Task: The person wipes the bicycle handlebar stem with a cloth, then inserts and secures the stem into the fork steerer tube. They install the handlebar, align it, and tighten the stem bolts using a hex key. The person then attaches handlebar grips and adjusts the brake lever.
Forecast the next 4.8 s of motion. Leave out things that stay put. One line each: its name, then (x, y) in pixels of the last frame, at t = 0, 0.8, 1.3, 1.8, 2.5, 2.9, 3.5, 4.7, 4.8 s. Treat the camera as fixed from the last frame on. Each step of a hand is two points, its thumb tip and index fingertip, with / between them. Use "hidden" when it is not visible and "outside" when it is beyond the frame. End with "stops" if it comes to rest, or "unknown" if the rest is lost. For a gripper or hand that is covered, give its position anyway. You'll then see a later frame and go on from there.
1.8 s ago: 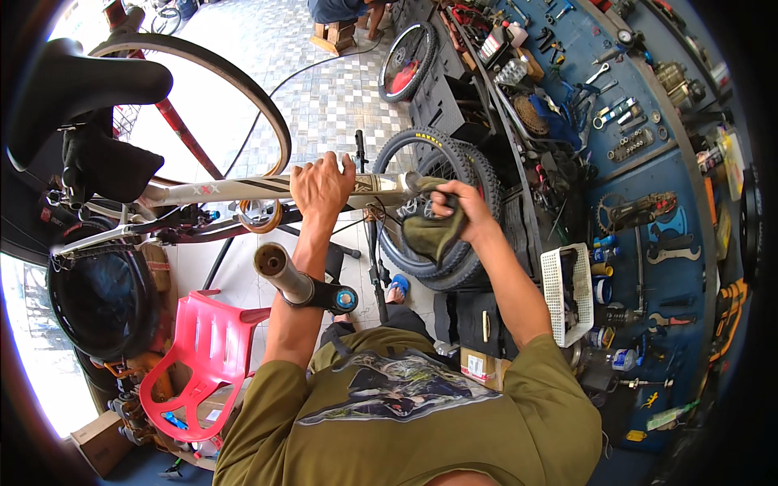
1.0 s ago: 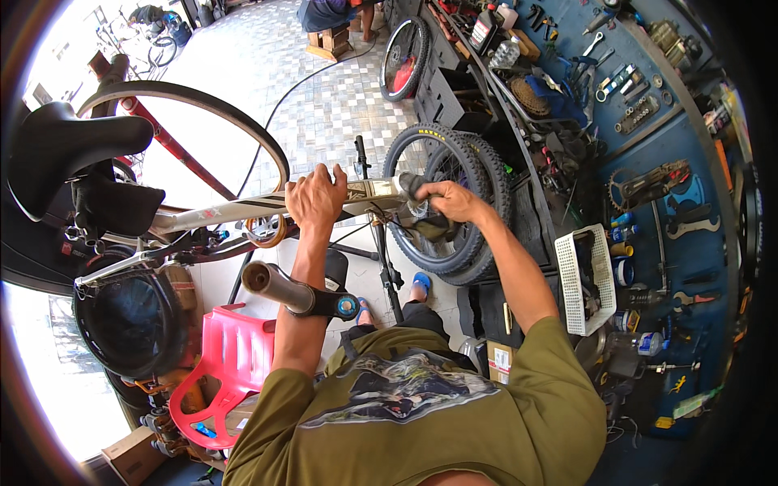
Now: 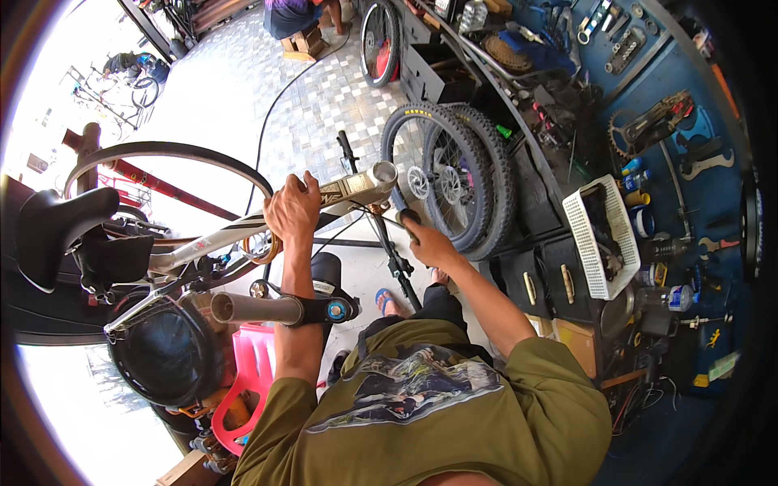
olive green cloth: (408, 219) (387, 240) (384, 237) (367, 246) (370, 242) (356, 243) (370, 241) stops
left hand: (306, 175)/(299, 192) (289, 187)/(286, 204) (284, 187)/(282, 207) (285, 188)/(282, 206) (286, 186)/(283, 206) (287, 186)/(283, 205) (287, 188)/(285, 209) (294, 186)/(290, 203) (294, 187)/(291, 204)
right hand: (411, 241)/(403, 214) (367, 232)/(366, 209) (359, 230)/(352, 222) (368, 223)/(360, 212) (370, 224)/(362, 216) (357, 222)/(352, 222) (382, 210)/(369, 200) (373, 218)/(367, 210) (377, 215)/(371, 206)

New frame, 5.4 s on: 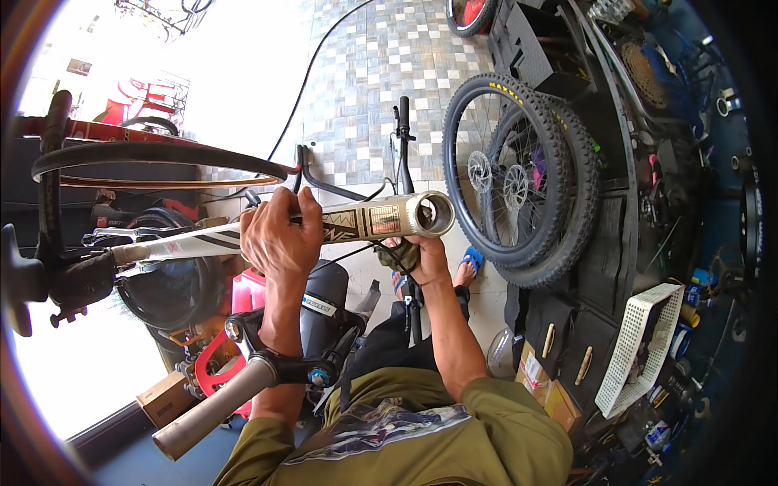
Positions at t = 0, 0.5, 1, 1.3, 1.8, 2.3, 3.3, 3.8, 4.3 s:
olive green cloth: (396, 255) (384, 256) (399, 249) (509, 250) (650, 241) stops
black suspension fork with silver steerer tube: (280, 368) (280, 370) (278, 366) (277, 348) (275, 323) (291, 320) (319, 343) stops
left hand: (303, 188)/(293, 208) (300, 189)/(292, 212) (295, 185)/(287, 198) (292, 175)/(283, 197) (284, 165)/(272, 179) (276, 171)/(268, 189) (303, 172)/(296, 192) (320, 168)/(313, 189) (323, 168)/(316, 188)
right hand: (410, 233)/(400, 217) (418, 222)/(404, 210) (409, 233)/(402, 218) (549, 239)/(548, 219) (669, 271)/(671, 265) (664, 332)/(664, 336) (610, 288)/(611, 255) (495, 207)/(460, 186) (485, 228)/(462, 200)

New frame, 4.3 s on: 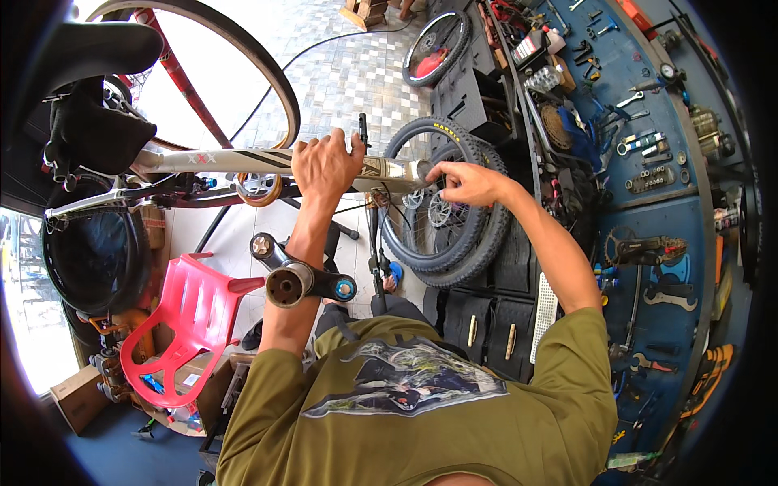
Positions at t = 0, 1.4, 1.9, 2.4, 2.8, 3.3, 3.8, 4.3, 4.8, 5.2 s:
black suspension fork with silver steerer tube: (306, 282) (300, 278) (290, 277) (285, 270) (287, 264) (280, 272) (296, 279) (294, 277) (298, 276) (302, 276)
left hand: (353, 136)/(338, 151) (344, 138)/(329, 152) (335, 137)/(318, 150) (314, 128)/(293, 138) (302, 128)/(279, 137) (302, 135)/(282, 132) (334, 137)/(320, 152) (341, 138)/(326, 152) stops
right hand: (449, 194)/(432, 179) (425, 198)/(413, 176) (441, 197)/(419, 177) (582, 293)/(589, 293) (575, 318)/(573, 324) (599, 312)/(602, 297) (451, 208)/(433, 177) (419, 196)/(413, 170) (410, 194)/(409, 173) (421, 201)/(417, 175)

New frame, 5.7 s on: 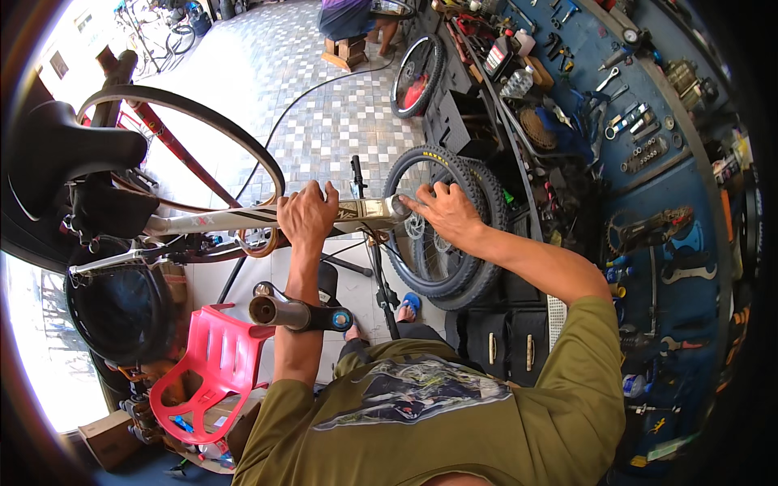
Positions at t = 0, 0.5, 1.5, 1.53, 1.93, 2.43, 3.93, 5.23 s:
black suspension fork with silver steerer tube: (311, 316) (312, 317) (279, 310) (280, 312) (296, 317) (294, 327) (290, 328) (265, 312)
left hand: (326, 185)/(317, 200) (326, 184)/(315, 200) (286, 184)/(271, 193) (286, 182)/(271, 191) (292, 192)/(278, 205) (305, 190)/(294, 206) (303, 192)/(293, 205) (305, 181)/(290, 196)
right hand: (431, 208)/(402, 197) (422, 227)/(409, 208) (595, 321)/(599, 324) (594, 321)/(597, 324) (601, 319)/(600, 326) (462, 268)/(469, 252) (365, 246)/(361, 231) (372, 231)/(371, 223)

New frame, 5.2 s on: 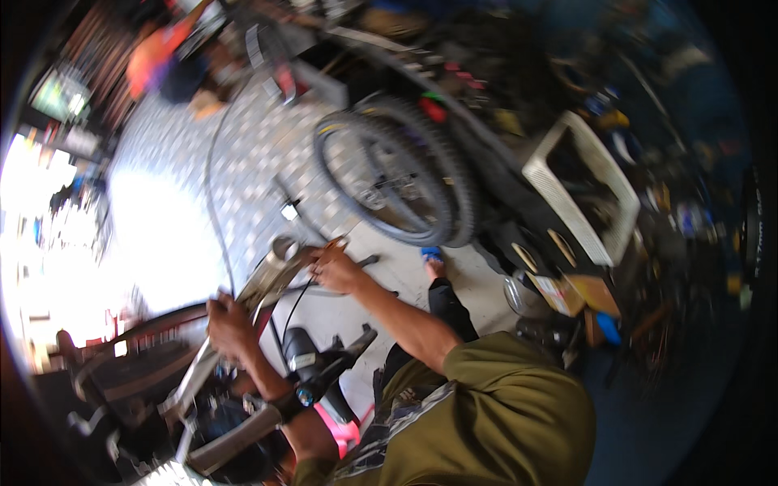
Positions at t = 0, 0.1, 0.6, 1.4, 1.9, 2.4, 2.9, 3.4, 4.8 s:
black suspension fork with silver steerer tube: (282, 408) (281, 402) (297, 352) (409, 361) (427, 376) (437, 379) (408, 400) (374, 451) outside
headset press with two black handles: hidden hidden (738, 246) (730, 229) (740, 236) (734, 267) (718, 292) (695, 331) (357, 483)
round metal press end piece: hidden hidden (724, 251) (715, 237) (722, 244) (716, 279) (696, 310) (667, 359) (445, 412)
left hand: (220, 290)/(225, 306) (218, 289)/(221, 304) (211, 265)/(211, 275) (328, 236)/(324, 248) (355, 258)/(347, 278) (392, 255)/(383, 267) (395, 262)/(387, 273) (427, 307)/(427, 290) (247, 414)/(316, 341)
right hand: (316, 261)/(312, 254) (319, 258)/(312, 255) (552, 265)/(540, 252) (729, 213)/(725, 213) (744, 223)/(739, 217) (741, 251)/(738, 239) (722, 269)/(718, 256) (687, 279)/(680, 263) (411, 384)/(409, 319)

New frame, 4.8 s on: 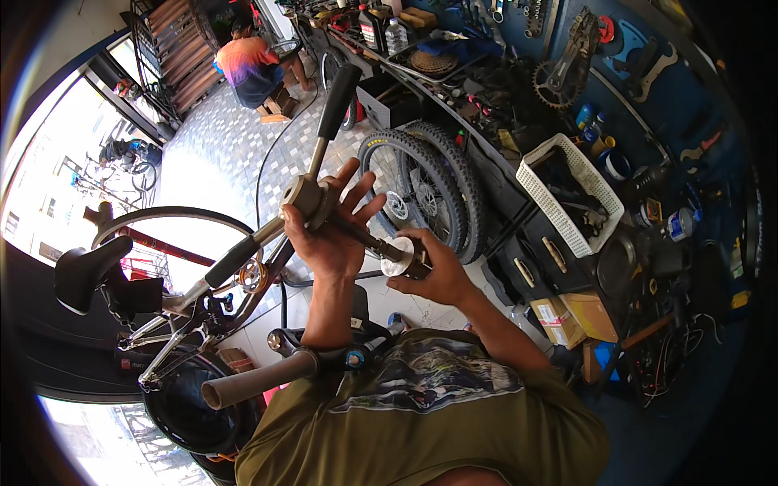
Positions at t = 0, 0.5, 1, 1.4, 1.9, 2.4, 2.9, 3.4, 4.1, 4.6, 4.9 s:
black suspension fork with silver steerer tube: (314, 361) (322, 370) (351, 365) (353, 367) (371, 388) (364, 394) (356, 394) (357, 389) stops
headset press with two black handles: (326, 216) (323, 240) (350, 231) (334, 228) (365, 228) (381, 225) (363, 215) (357, 210) (361, 214) stops
round metal press end piece: (405, 258) (388, 283) (452, 305) (588, 295) hidden hidden hidden hidden hidden hidden hidden
left hand: (270, 212)/(336, 173) (266, 222)/(332, 199) (276, 211)/(346, 188) (248, 219)/(310, 172) (345, 238)/(369, 202) (387, 251)/(394, 196) (377, 258)/(363, 179) (372, 248)/(375, 178) (377, 255)/(372, 181) (395, 258)/(381, 186) (389, 263)/(376, 187)
right hand: (390, 291)/(399, 235) (393, 312)/(370, 282) (441, 326)/(447, 290) (577, 307)/(594, 284) (594, 275)/(608, 269) (435, 231)/(376, 232) (375, 277)/(377, 210) (383, 249)/(377, 235) (386, 234)/(385, 238) (388, 240)/(390, 240) (385, 225)/(390, 234)

